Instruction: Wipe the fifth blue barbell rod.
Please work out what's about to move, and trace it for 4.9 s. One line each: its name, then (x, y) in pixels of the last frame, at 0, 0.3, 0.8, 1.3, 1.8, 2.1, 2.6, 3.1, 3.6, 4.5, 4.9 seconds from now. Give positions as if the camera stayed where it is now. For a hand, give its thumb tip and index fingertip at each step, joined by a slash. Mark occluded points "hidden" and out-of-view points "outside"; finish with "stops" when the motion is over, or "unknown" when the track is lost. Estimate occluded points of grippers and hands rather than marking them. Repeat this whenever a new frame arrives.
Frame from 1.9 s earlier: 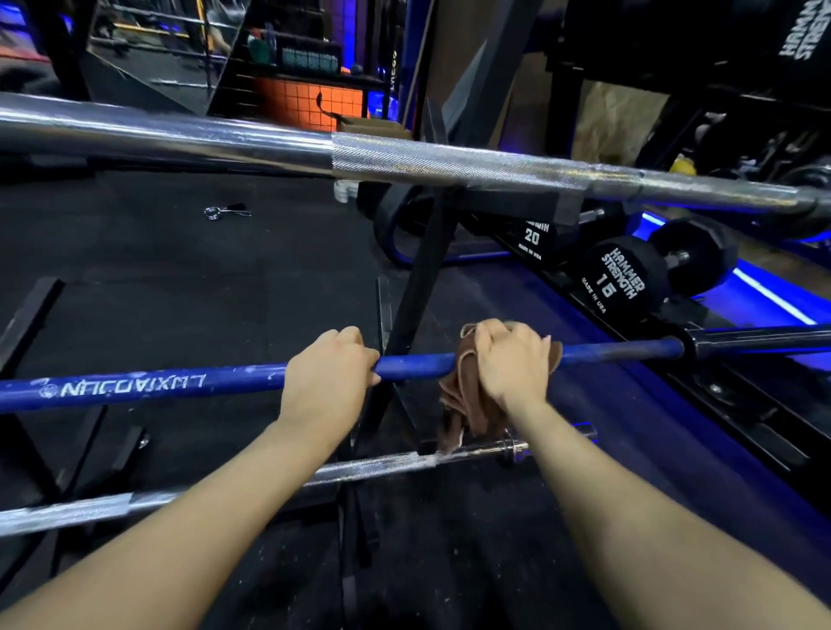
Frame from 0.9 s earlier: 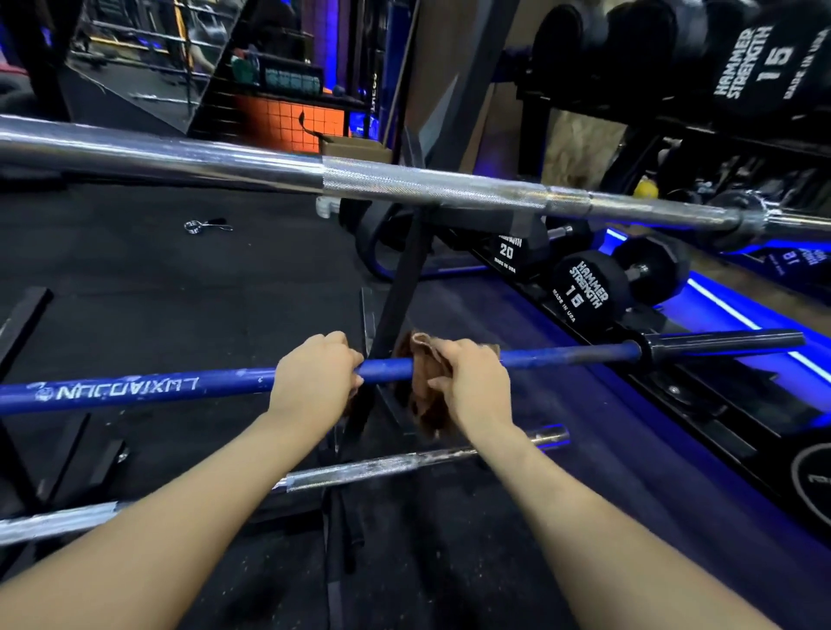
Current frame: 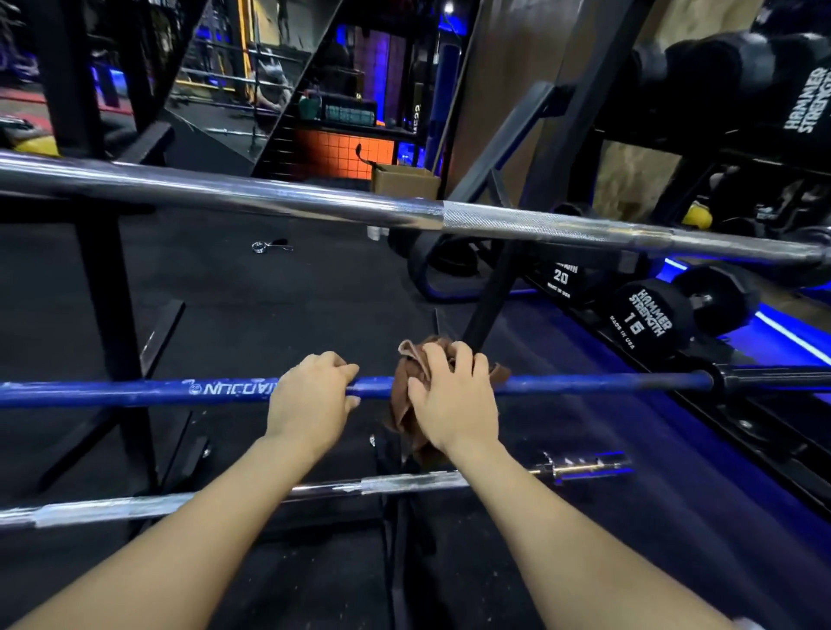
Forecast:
brown cloth: (418, 387) (394, 394) (346, 408) (307, 413) (354, 416) (331, 392) (351, 405) (377, 406) (338, 412) (196, 422) (198, 406)
blue barbell: (253, 388) (251, 391) (267, 392) (313, 390) (259, 392) (257, 392) (259, 389) (259, 389) stops
left hand: (360, 385)/(359, 359) (336, 386)/(338, 377) (306, 386)/(304, 355) (264, 394)/(264, 377) (267, 393)/(267, 375) (275, 385)/(266, 377) (263, 390)/(263, 382) (263, 392)/(255, 383) (207, 387)/(213, 373) (148, 393)/(169, 363) (136, 395)/(160, 373)
right hand: (413, 379)/(428, 353) (349, 378)/(357, 357) (328, 389)/(338, 346) (288, 414)/(300, 366) (352, 396)/(363, 357) (319, 401)/(337, 369) (335, 413)/(347, 346) (377, 406)/(388, 360) (338, 428)/(343, 365) (181, 396)/(193, 345) (179, 410)/(193, 375)

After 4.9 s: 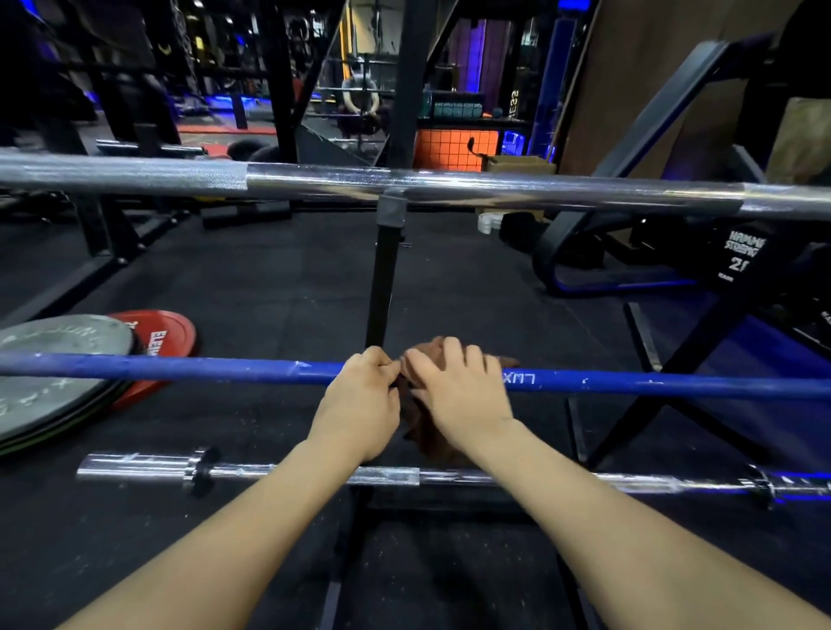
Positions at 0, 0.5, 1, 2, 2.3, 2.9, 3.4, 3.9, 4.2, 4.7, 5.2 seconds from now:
brown cloth: (431, 390) (423, 402) (416, 404) (441, 401) (372, 403) (348, 374) (311, 385) (315, 388) (297, 380) (306, 384) (293, 387)
blue barbell: (483, 378) (482, 378) (482, 377) (477, 379) (463, 375) (439, 370) (427, 366) (428, 365) (417, 364) (406, 366) (396, 362)
left hand: (394, 377)/(403, 358) (380, 376)/(384, 360) (379, 378)/(383, 366) (376, 380)/(392, 362) (317, 369)/(332, 366) (249, 363)/(260, 350) (249, 362)/(256, 358) (245, 360)/(249, 359) (245, 362)/(254, 358) (199, 364)/(215, 335) (183, 363)/(195, 350)
right hand: (419, 392)/(422, 361) (405, 391)/(408, 358) (405, 399)/(404, 373) (438, 373)/(423, 338) (347, 376)/(371, 338) (287, 335)/(315, 341) (282, 329)/(306, 345) (301, 329)/(318, 346) (272, 344)/(300, 352) (279, 343)/(319, 352) (270, 351)/(311, 344)

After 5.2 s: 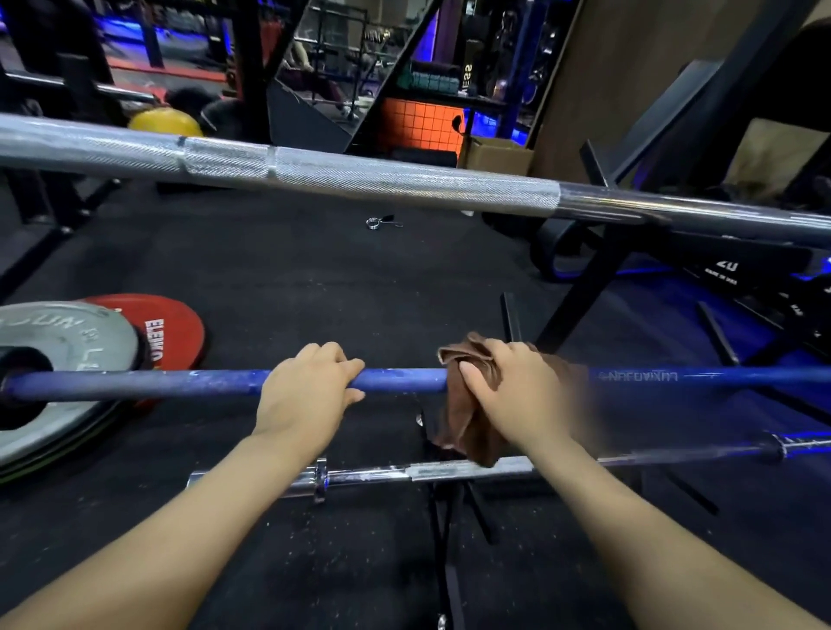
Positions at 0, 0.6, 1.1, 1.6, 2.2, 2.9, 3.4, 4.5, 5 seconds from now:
brown cloth: (480, 396) (493, 390) (494, 389) (499, 389) (483, 389) (498, 386) (456, 393) (438, 402) (371, 405)
blue barbell: (636, 377) (639, 377) (640, 379) (641, 386) (647, 383) (655, 386) (644, 382) (631, 382) (628, 382)
left hand: (366, 378)/(362, 361) (365, 379)/(356, 369) (366, 381)/(360, 368) (365, 377)/(352, 373) (363, 376)/(352, 374) (368, 381)/(353, 372) (368, 379)/(354, 367) (337, 386)/(339, 355) (281, 383)/(280, 369)
right hand: (464, 362)/(477, 350) (450, 358)/(467, 360) (446, 357)/(464, 362) (462, 366)/(493, 345) (489, 363)/(538, 359) (464, 355)/(473, 363) (411, 365)/(419, 365) (419, 372)/(436, 342) (336, 367)/(361, 350)

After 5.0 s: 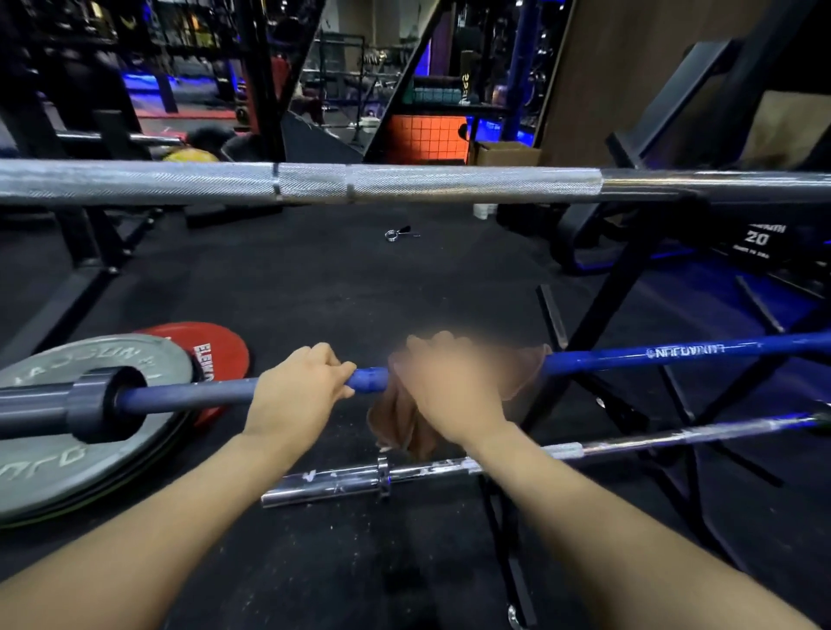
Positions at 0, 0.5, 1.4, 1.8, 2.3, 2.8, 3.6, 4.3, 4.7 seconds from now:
brown cloth: (435, 396) (409, 411) (398, 412) (470, 402) (396, 411) (368, 405) (417, 376) (454, 397) (440, 396)
blue barbell: (686, 351) (684, 349) (688, 349) (698, 348) (707, 350) (731, 359) (717, 351) (700, 347) (702, 347)
left hand: (352, 382)/(348, 370) (343, 404)/(341, 390) (352, 380)/(350, 374) (496, 360)/(476, 348) (412, 379)/(415, 356) (384, 364)/(382, 303) (446, 357)/(400, 325) (491, 347)/(465, 330) (449, 377)/(449, 349)
right hand: (401, 363)/(418, 347) (381, 340)/(397, 352) (380, 339)/(396, 345) (512, 351)/(510, 354) (488, 356)/(503, 373) (429, 339)/(424, 335) (439, 334)/(442, 342) (495, 338)/(496, 350) (499, 371)/(490, 365)

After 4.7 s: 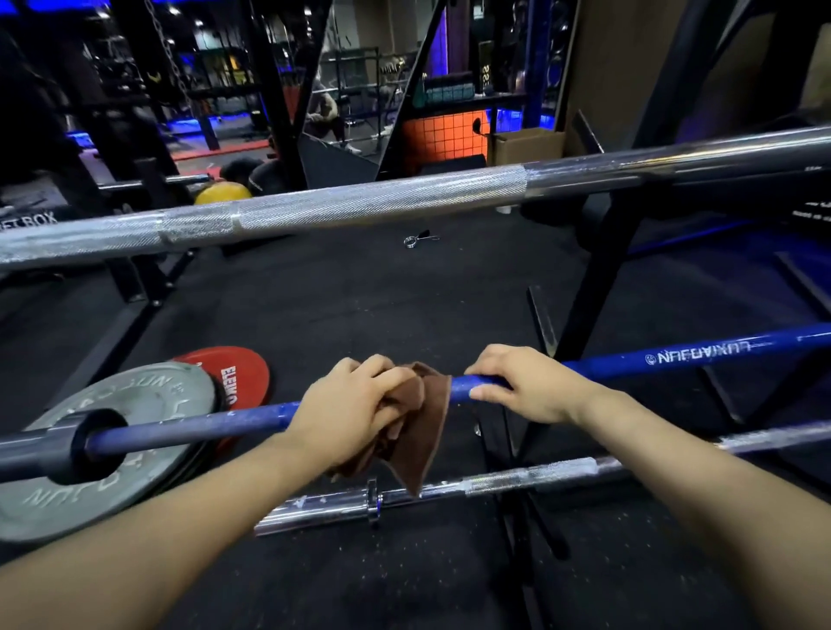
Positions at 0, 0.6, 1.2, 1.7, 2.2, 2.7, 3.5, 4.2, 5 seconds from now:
brown cloth: (403, 422) (401, 420) (412, 418) (382, 422) (393, 420) (369, 423) (344, 421) (244, 439) (269, 440)
blue barbell: (699, 352) (701, 353) (702, 355) (701, 356) (693, 356) (698, 359) (682, 363) (653, 367) (603, 374)
left hand: (409, 401)/(415, 370) (429, 396)/(410, 376) (457, 387)/(434, 371) (433, 392)/(400, 377) (434, 386)/(407, 385) (407, 396)/(385, 388) (362, 403)/(346, 394) (286, 395)/(277, 398) (300, 416)/(297, 398)
right hand: (470, 391)/(464, 383) (478, 396)/(476, 375) (479, 391)/(467, 369) (472, 378)/(468, 355) (473, 378)/(468, 363) (456, 389)/(445, 363) (398, 381)/(393, 381) (379, 387)/(378, 376) (351, 399)/(350, 379)

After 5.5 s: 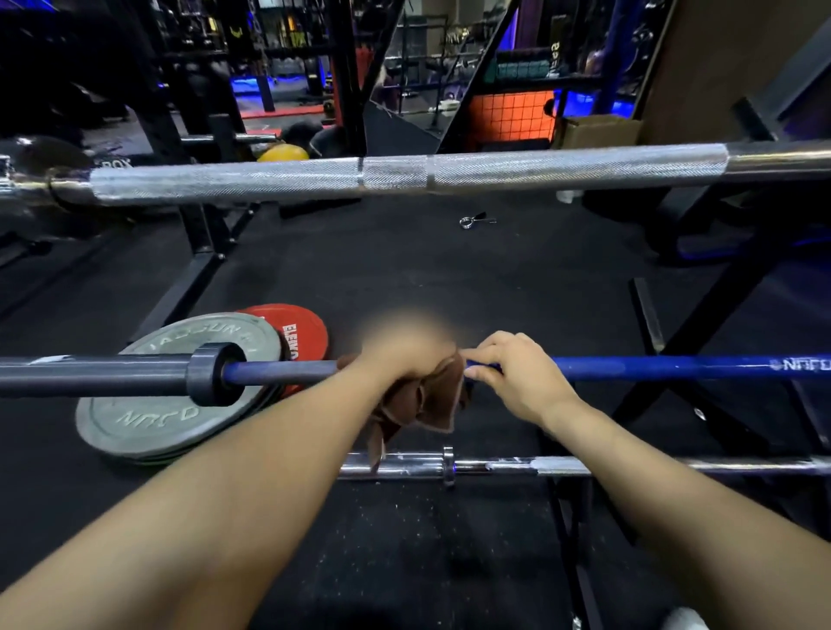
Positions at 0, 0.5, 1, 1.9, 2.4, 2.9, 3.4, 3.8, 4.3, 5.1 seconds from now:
brown cloth: (415, 396) (410, 396) (404, 394) (413, 382) (318, 377) (312, 375) (289, 389) (305, 374) (310, 359) (295, 362)
blue barbell: (815, 366) (821, 366) (816, 369) (814, 368) (718, 370) (683, 369) (674, 368) (643, 370) (645, 370) (657, 372)
left hand: (455, 335)/(443, 345) (446, 326)/(435, 339) (443, 355)/(427, 354) (453, 345)/(439, 346) (348, 347)/(333, 364) (337, 350)/(327, 363) (315, 336)/(301, 346) (313, 359)/(301, 360) (319, 369)/(314, 360) (299, 371)/(294, 356)
right hand: (465, 363)/(454, 349) (469, 364)/(453, 347) (474, 369)/(465, 353) (473, 367)/(464, 350) (396, 360)/(400, 353) (394, 365)/(389, 342) (393, 364)/(389, 341) (395, 368)/(392, 348) stops

